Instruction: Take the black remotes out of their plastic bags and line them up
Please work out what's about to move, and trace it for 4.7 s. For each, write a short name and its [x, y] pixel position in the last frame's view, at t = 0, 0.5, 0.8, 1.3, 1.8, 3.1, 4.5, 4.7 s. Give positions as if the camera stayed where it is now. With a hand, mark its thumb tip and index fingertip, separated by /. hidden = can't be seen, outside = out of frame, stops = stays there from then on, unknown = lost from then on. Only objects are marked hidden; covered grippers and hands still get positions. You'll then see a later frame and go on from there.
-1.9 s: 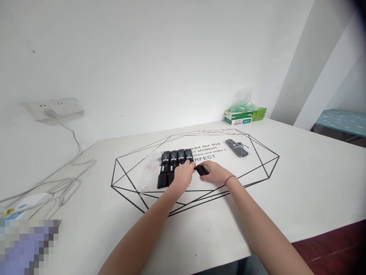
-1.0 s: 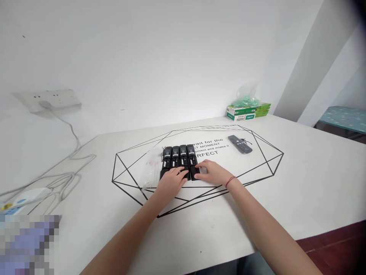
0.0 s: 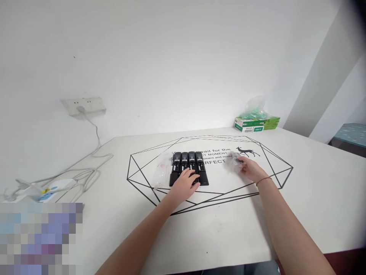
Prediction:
black remote control: [236, 161] [185, 156] [184, 157] [184, 170] [200, 159] [211, 148] [220, 176] [220, 176]
clear plastic bag: [234, 161] [185, 158] [183, 157] [174, 150] [158, 160] [163, 169] stops
left hand: [200, 183]/[200, 177] [183, 154]/[189, 154] [178, 153]/[187, 152] [167, 144]/[170, 139] [153, 150]/[154, 152] [214, 149]/[213, 154] [224, 171]/[220, 167] [222, 173]/[219, 174]
right hand: [238, 158]/[236, 162] [187, 174]/[191, 158] [191, 173]/[189, 174] [185, 197]/[184, 186] [201, 176]/[205, 175] [212, 159]/[214, 157] [227, 162]/[228, 167] [227, 163]/[230, 167]

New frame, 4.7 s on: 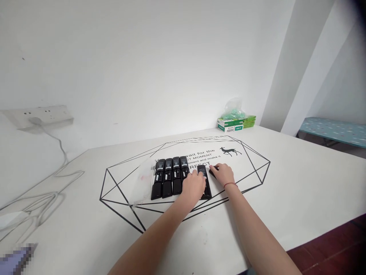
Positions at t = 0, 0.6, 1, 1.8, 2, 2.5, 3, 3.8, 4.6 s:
black remote control: [204, 181] [196, 169] [193, 165] stops
black battery cover: [214, 170] [210, 171] [206, 178] [198, 184] [198, 183] [198, 184] [198, 184] [198, 184] [196, 171]
left hand: [206, 177]/[203, 179] [203, 181]/[202, 183] [198, 175]/[197, 175] [172, 186]/[176, 187] stops
right hand: [211, 166]/[215, 169] [208, 171]/[209, 170] [207, 186]/[204, 176] [201, 190]/[197, 180] [198, 190]/[196, 179] [205, 166]/[205, 171] [203, 173]/[202, 175] [200, 174]/[198, 176] [194, 179]/[193, 165]

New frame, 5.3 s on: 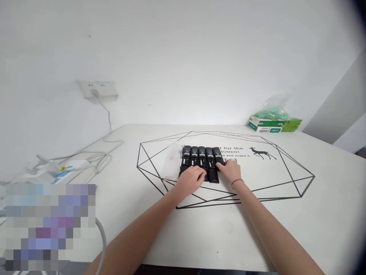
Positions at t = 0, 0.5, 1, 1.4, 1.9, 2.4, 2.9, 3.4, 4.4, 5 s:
black remote control: [219, 158] [224, 146] [208, 152] [204, 151] [216, 156] [206, 160] [196, 172] [195, 173] [202, 161] [191, 167]
black battery cover: [221, 165] [223, 156] [209, 163] [206, 163] hidden hidden hidden hidden hidden hidden
clear plastic bag: [172, 161] [172, 161] [172, 161] [172, 161] [173, 154] [168, 150] [164, 150] [166, 151] [189, 136] [181, 159]
left hand: [204, 174]/[207, 175] [209, 157]/[208, 152] [208, 156]/[210, 151] [206, 156]/[207, 154] [174, 154]/[172, 154] [164, 149]/[163, 150] [161, 146]/[161, 147] [165, 147]/[164, 149] [199, 152]/[201, 155] [179, 147]/[180, 147]
right hand: [218, 163]/[223, 166] [223, 161]/[223, 156] [210, 168]/[210, 164] [207, 169]/[207, 163] [214, 167]/[214, 163] [208, 167]/[208, 172] [200, 179]/[202, 183] [198, 180]/[200, 185] [205, 168]/[205, 175] [205, 183]/[198, 164]

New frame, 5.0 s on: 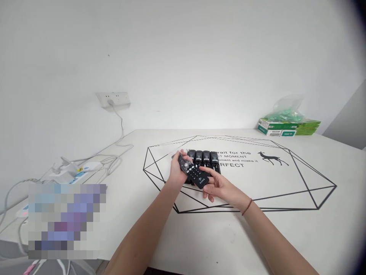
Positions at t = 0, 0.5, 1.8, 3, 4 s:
black remote control: [193, 171] [201, 159] [203, 151] [209, 155] [240, 156]
clear plastic bag: [183, 163] [200, 158] [203, 152] [209, 155] [240, 156]
left hand: [181, 151]/[183, 151] [210, 163]/[213, 172] [214, 175]/[215, 161] [211, 163]/[211, 157] [187, 164]/[189, 164]
right hand: [205, 188]/[200, 168] [209, 176]/[208, 167] [215, 171]/[213, 161] [214, 167]/[212, 160] [231, 165]/[234, 158]

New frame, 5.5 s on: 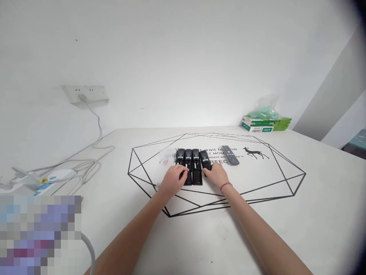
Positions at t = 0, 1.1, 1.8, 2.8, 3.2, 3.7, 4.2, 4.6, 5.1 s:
black remote control: [206, 162] [195, 163] [185, 173] [181, 185] [181, 189] [181, 173] [181, 160] [182, 154] [196, 159]
clear plastic bag: [166, 164] [166, 164] [166, 158] [149, 159] [153, 157] [176, 161] [182, 160] [183, 156] [196, 159]
left hand: [186, 172]/[191, 172] [188, 167]/[186, 170] [170, 161]/[167, 161] [157, 158]/[151, 157] [164, 157]/[156, 155] [183, 167]/[185, 161] [189, 166]/[191, 163] [191, 168]/[191, 161] [199, 178]/[202, 173]
right hand: [207, 168]/[211, 167] [196, 176]/[196, 171] [190, 182]/[190, 178] [186, 186]/[188, 194] [186, 189]/[188, 198] [189, 188]/[188, 186] [193, 181]/[191, 166] [197, 181]/[189, 169] [202, 178]/[196, 164]

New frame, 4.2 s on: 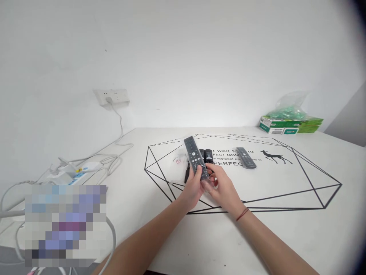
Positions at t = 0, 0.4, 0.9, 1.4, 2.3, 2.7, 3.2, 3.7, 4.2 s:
black remote control: [196, 159] [197, 153] [211, 159] [202, 158] [232, 159] [234, 156] stops
black remote control: [209, 157] [209, 157] [209, 157] [209, 157] [209, 157] [209, 157] [209, 157] [213, 163] [211, 164]
clear plastic bag: [196, 159] [198, 156] [211, 159] [202, 158] [232, 159] [234, 156] stops
left hand: [202, 166]/[205, 163] [205, 168]/[204, 161] [213, 178]/[216, 173] [201, 163]/[201, 160] [198, 167]/[199, 164] [197, 167]/[198, 165] [198, 167]/[199, 166] [199, 169]/[201, 169] [200, 171]/[204, 170]
right hand: [207, 181]/[205, 165] [211, 181]/[203, 169] [215, 179]/[210, 164] [207, 182]/[209, 160] [232, 169]/[235, 164] [236, 166]/[237, 162] [219, 172]/[222, 161] [215, 191]/[213, 175] [209, 171]/[215, 170]

